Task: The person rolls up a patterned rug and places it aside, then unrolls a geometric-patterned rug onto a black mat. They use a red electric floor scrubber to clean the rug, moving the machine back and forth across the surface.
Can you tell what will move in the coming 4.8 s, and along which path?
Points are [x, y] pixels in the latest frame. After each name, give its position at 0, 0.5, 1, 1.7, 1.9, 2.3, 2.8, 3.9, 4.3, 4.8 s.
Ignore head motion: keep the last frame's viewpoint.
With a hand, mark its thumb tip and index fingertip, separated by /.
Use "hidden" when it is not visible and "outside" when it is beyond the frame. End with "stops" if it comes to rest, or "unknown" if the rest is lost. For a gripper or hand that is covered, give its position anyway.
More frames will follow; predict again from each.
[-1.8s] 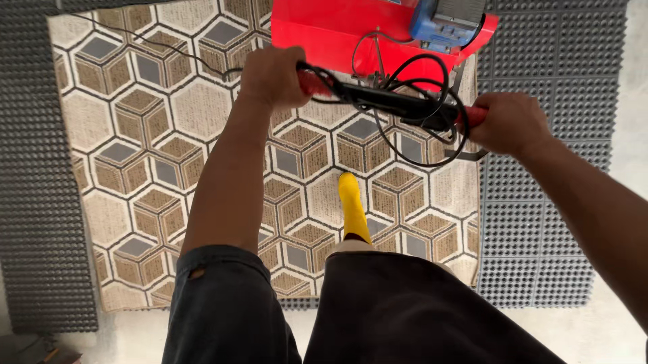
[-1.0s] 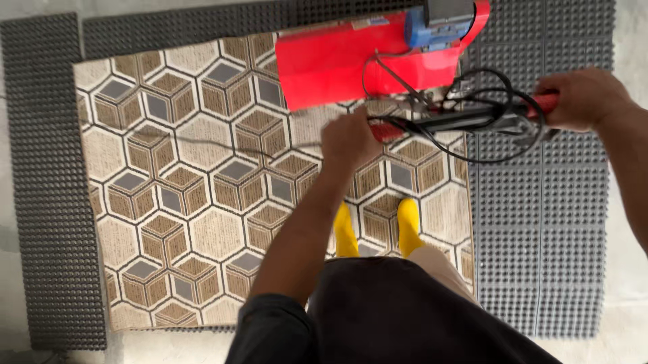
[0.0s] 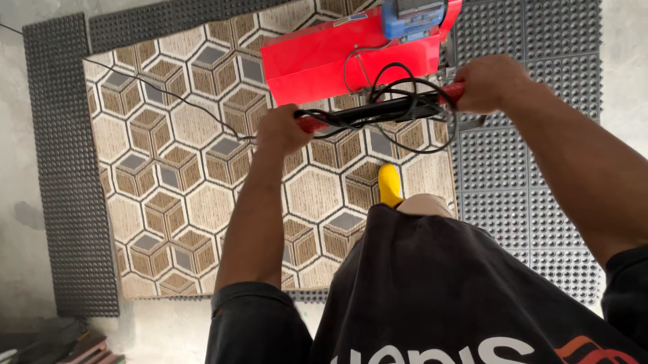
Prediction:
red electric floor scrubber: [359, 56] [344, 159] [371, 223] [425, 358] outside outside outside [387, 259] [380, 166] [330, 35]
left hand: [313, 132]/[300, 121] [339, 218]/[327, 208] [342, 304]/[331, 292] outside outside outside outside outside [335, 257]/[317, 254] [329, 107]/[320, 98]
right hand: [452, 107]/[463, 94] [482, 195]/[499, 178] [481, 291]/[492, 273] outside outside outside outside outside [472, 260]/[473, 235] [487, 95]/[499, 77]

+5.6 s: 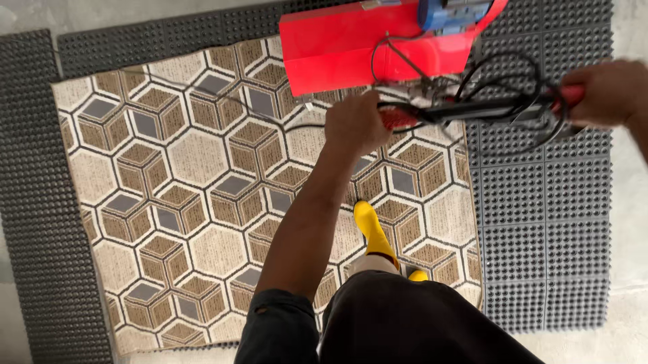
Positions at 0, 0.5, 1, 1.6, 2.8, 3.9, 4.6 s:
red electric floor scrubber: [385, 45] [413, 93] [433, 150] [393, 120] [410, 99] [433, 241] [412, 356]
left hand: [386, 127]/[376, 109] [414, 208]/[398, 196] [517, 283]/[489, 267] [383, 248]/[369, 234] [442, 200]/[421, 197] [433, 342]/[412, 332] outside
right hand: [551, 122]/[566, 100] [566, 175]/[570, 161] outside/[642, 163] [534, 194]/[539, 179] [582, 112]/[577, 97] [586, 300]/[584, 277] outside

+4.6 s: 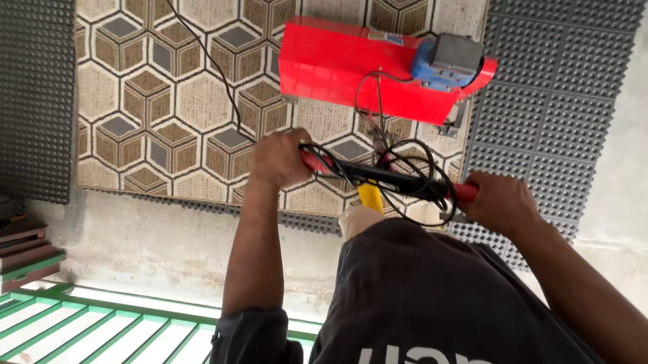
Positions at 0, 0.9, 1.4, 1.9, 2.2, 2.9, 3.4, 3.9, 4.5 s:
red electric floor scrubber: [378, 76] [376, 225] [359, 239] [352, 232] [355, 222] [387, 136] outside outside outside
left hand: [305, 164]/[306, 144] [345, 350]/[328, 335] outside outside outside [346, 262]/[336, 245] [346, 101]/[342, 85] outside outside
right hand: [459, 202]/[469, 192] [463, 335]/[474, 317] outside outside outside [474, 282]/[491, 251] [500, 121]/[507, 95] outside outside

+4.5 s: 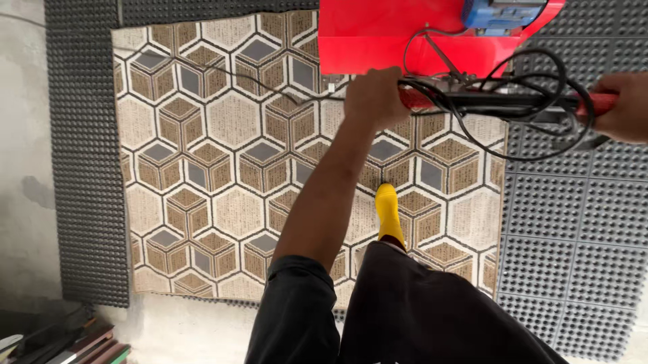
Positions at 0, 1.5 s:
red electric floor scrubber: [425, 32] [406, 262]
left hand: [402, 109]/[395, 88] outside
right hand: [561, 122]/[580, 103] outside

